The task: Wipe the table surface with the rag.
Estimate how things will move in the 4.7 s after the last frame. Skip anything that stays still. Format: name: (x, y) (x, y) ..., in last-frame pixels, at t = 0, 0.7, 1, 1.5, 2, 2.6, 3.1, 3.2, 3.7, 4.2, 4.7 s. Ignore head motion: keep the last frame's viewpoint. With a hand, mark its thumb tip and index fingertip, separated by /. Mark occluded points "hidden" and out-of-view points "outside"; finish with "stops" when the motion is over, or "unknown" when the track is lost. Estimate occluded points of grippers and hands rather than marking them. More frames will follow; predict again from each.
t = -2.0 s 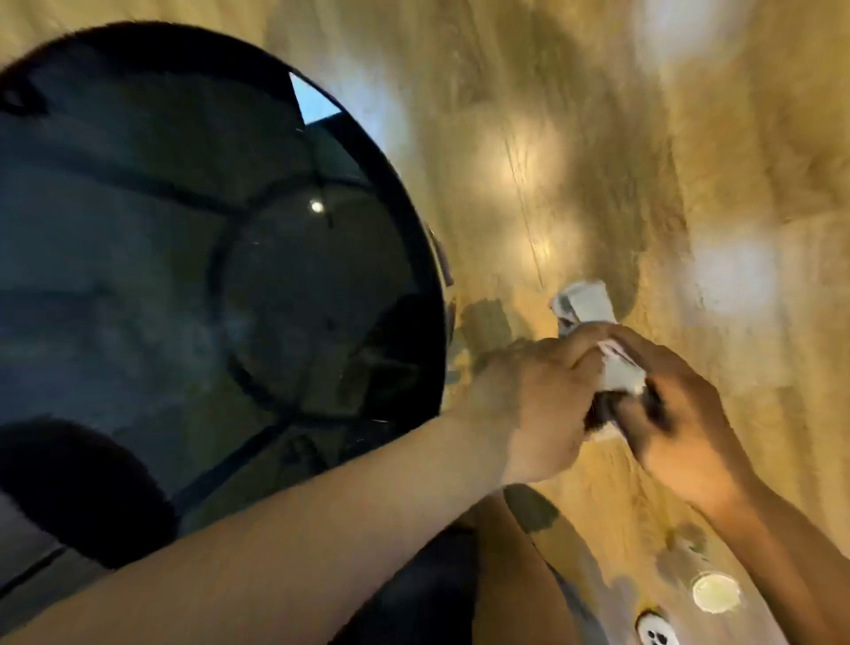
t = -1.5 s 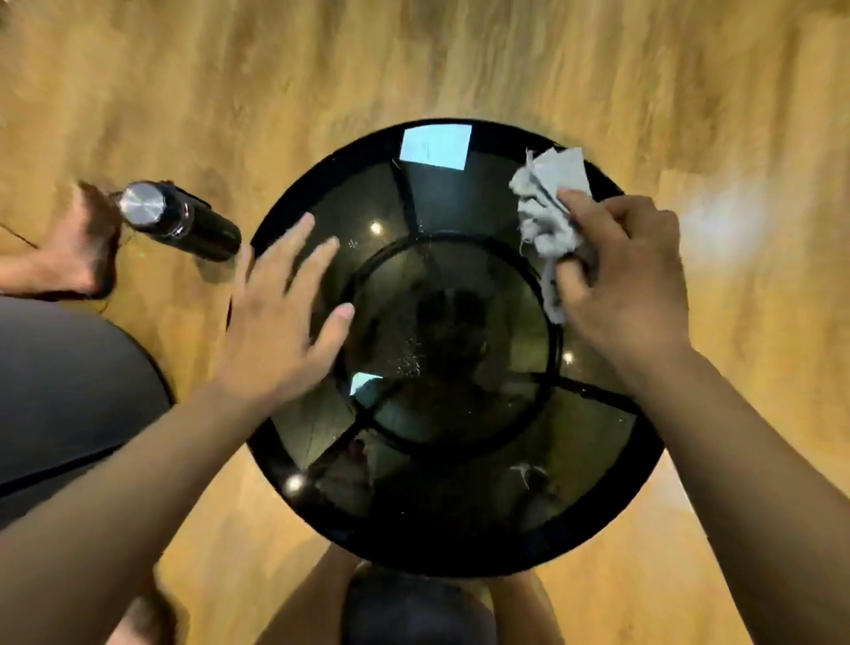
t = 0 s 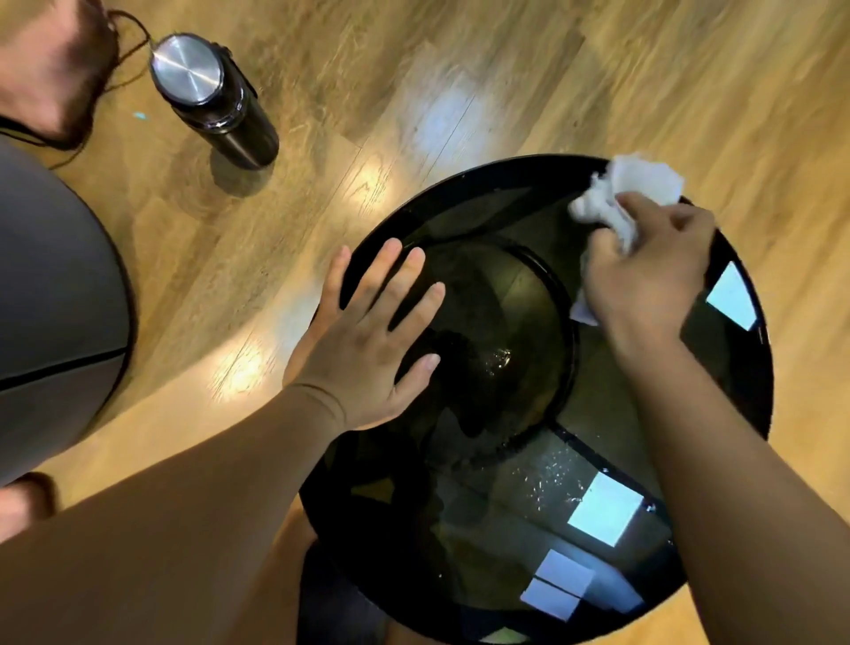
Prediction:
white cloth rag: (622, 210) (622, 204) (480, 200) (531, 201) (709, 252) (698, 232) (446, 231) (600, 186) (406, 243) (401, 212) (752, 316)
left hand: (430, 348)/(428, 280) (427, 354)/(429, 290) (443, 321)/(434, 270) (428, 346)/(430, 279) (423, 346)/(423, 280) (379, 287)/(367, 225) (373, 286)/(369, 222) (375, 283)/(369, 218) (377, 284)/(368, 235) (372, 280)/(368, 232) (374, 275)/(367, 225)
right hand: (610, 232)/(618, 196) (587, 234)/(595, 198) (476, 265)/(469, 225) (486, 250)/(501, 206) (693, 291)/(710, 251) (686, 271)/(706, 227) (476, 280)/(479, 221) (590, 230)/(614, 181) (439, 274)/(449, 223) (393, 256)/(421, 216) (723, 301)/(763, 288)

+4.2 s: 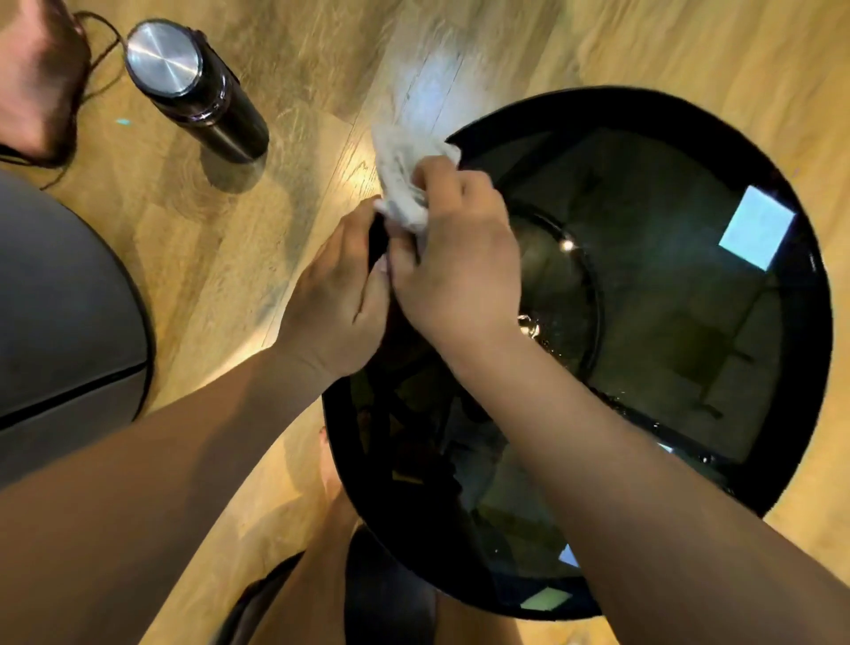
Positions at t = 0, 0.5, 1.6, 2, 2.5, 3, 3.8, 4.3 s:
white cloth rag: (409, 176) (804, 241) (485, 174) (715, 148) (356, 465) (361, 394) (360, 520) (402, 321)
left hand: (388, 253)/(376, 203) (390, 247)/(373, 195) (391, 250)/(374, 204) (381, 240)/(377, 204) (336, 234)/(363, 251) (380, 152)/(422, 171) (400, 175)/(408, 203) (393, 187)/(404, 224)
right hand: (407, 225)/(432, 176) (773, 226)/(817, 205) (485, 226)/(495, 161) (720, 165)/(754, 128) (400, 466)/(364, 430) (363, 449)/(365, 391) (359, 566)/(362, 505) (386, 406)/(399, 348)

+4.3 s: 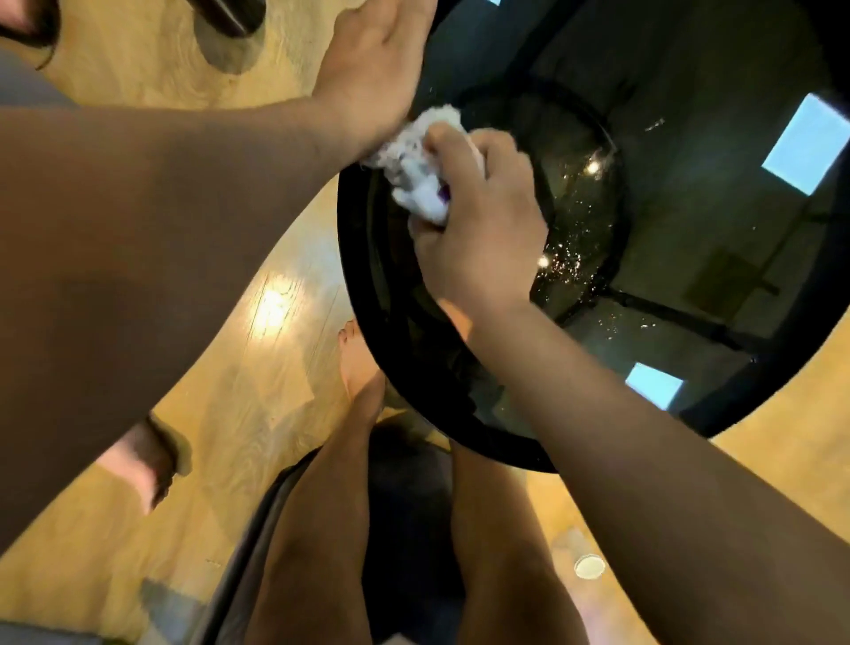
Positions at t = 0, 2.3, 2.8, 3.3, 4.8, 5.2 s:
white cloth rag: (422, 162) hidden hidden (803, 346) (796, 184) (718, 297)

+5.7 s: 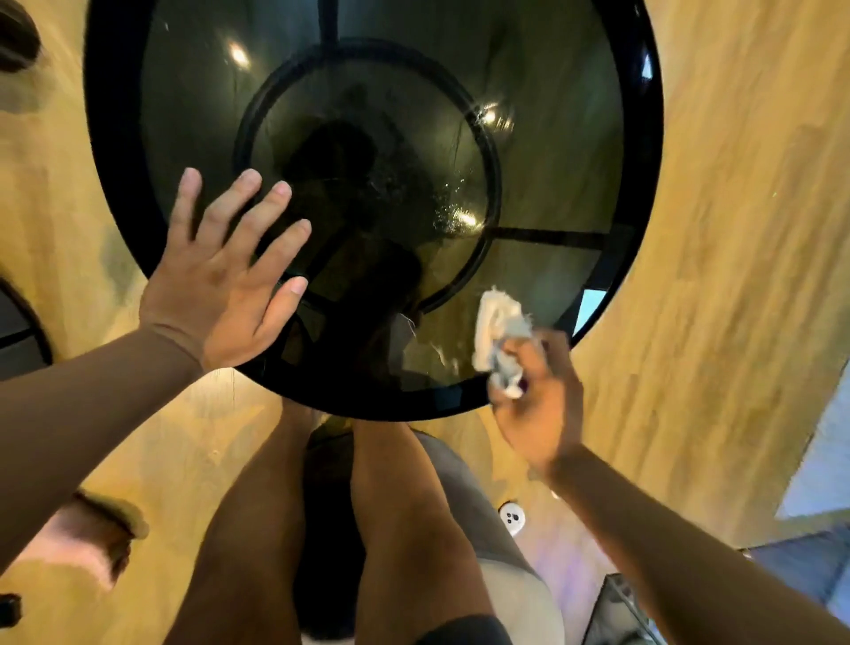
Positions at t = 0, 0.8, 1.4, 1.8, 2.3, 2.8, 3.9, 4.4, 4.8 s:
white cloth rag: (503, 339) (523, 328) (612, 21) (359, 365) outside (355, 177) outside outside (192, 279)
left hand: (297, 272)/(288, 214) (293, 270)/(286, 212) (299, 274)/(294, 215) (298, 276)/(297, 216) (297, 274)/(294, 217) (297, 268)/(296, 216) (208, 172)/(169, 80) (205, 173)/(179, 85) (140, 169)/(105, 73)
right hand: (488, 381)/(490, 346) (517, 364)/(522, 335) (561, 65)/(574, 21) (363, 413)/(353, 398) outside (383, 208)/(358, 171) (321, 57)/(328, 9) outside (189, 326)/(143, 267)

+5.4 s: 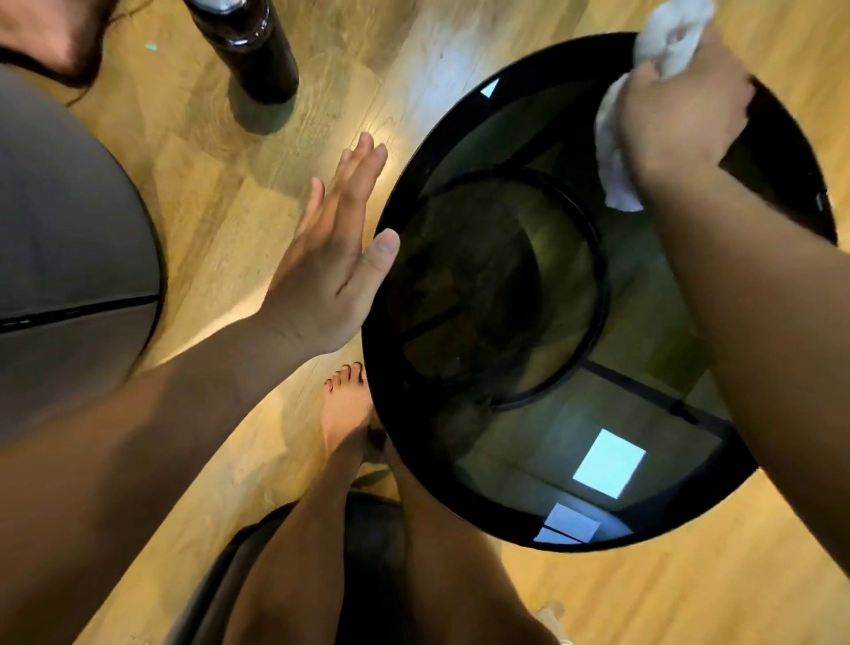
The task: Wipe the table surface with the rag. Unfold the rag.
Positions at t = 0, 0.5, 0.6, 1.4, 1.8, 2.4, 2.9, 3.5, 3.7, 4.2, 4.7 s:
white cloth rag: (644, 80) (444, 319) (567, 135) (675, 173) (439, 436) (695, 217) (645, 259) (628, 331) (643, 337) (616, 305) (617, 274)
left hand: (392, 225)/(378, 147) (457, 221)/(465, 145) (455, 216)/(456, 142) (475, 243)/(484, 167) (474, 245)/(482, 171) (476, 243)/(478, 169) (474, 244)/(476, 174) (592, 339)/(609, 282) (595, 365)/(615, 336) (582, 289)/(561, 266) (517, 221)/(532, 153)
right hand: (650, 65)/(669, 50) (459, 317)/(455, 274) (567, 152)/(572, 153) (653, 117)/(668, 109) (468, 471)/(455, 435) (735, 224)/(736, 224) (668, 268)/(676, 271) (644, 354)/(697, 302) (630, 381)/(666, 310) (663, 252)/(670, 215) (570, 302)/(585, 233)

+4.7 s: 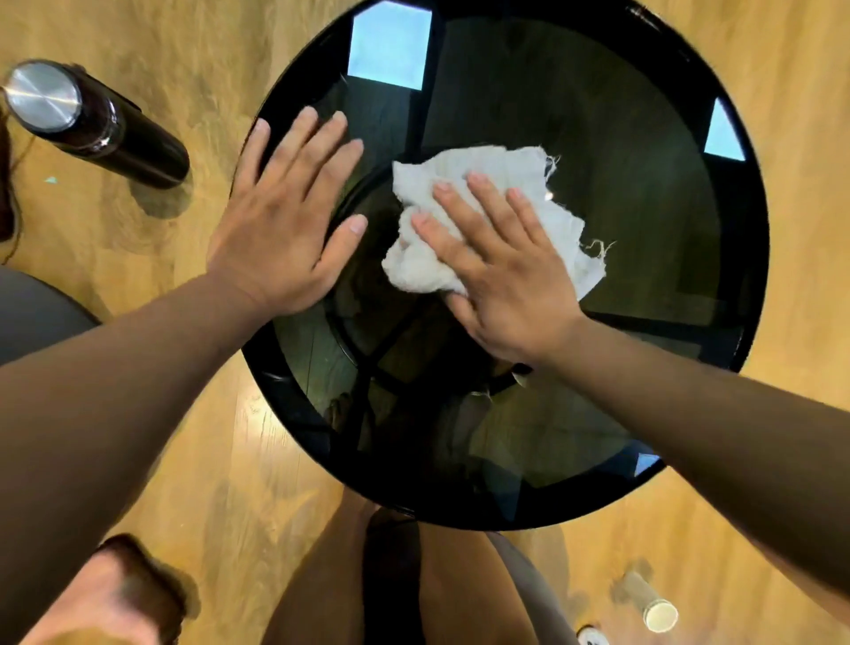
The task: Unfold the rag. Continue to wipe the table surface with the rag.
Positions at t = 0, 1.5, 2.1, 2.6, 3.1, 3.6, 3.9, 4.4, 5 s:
white cloth rag: (489, 223) (687, 204) (446, 38) (731, 238) (414, 29) (611, 12) (301, 182) (295, 336) (417, 101)
left hand: (358, 212)/(347, 141) (351, 216)/(345, 152) (352, 218)/(346, 157) (352, 220)/(345, 155) (350, 221)/(348, 153) (358, 213)/(355, 150) (201, 63)/(213, 35) (277, 173)/(266, 106) (331, 114)/(318, 42)
right hand: (455, 269)/(440, 196) (693, 259)/(697, 204) (413, 77)/(381, 43) (717, 252)/(730, 220) (370, 59)/(361, 7) outside (255, 244)/(256, 194) (273, 335)/(283, 324) (395, 117)/(426, 105)

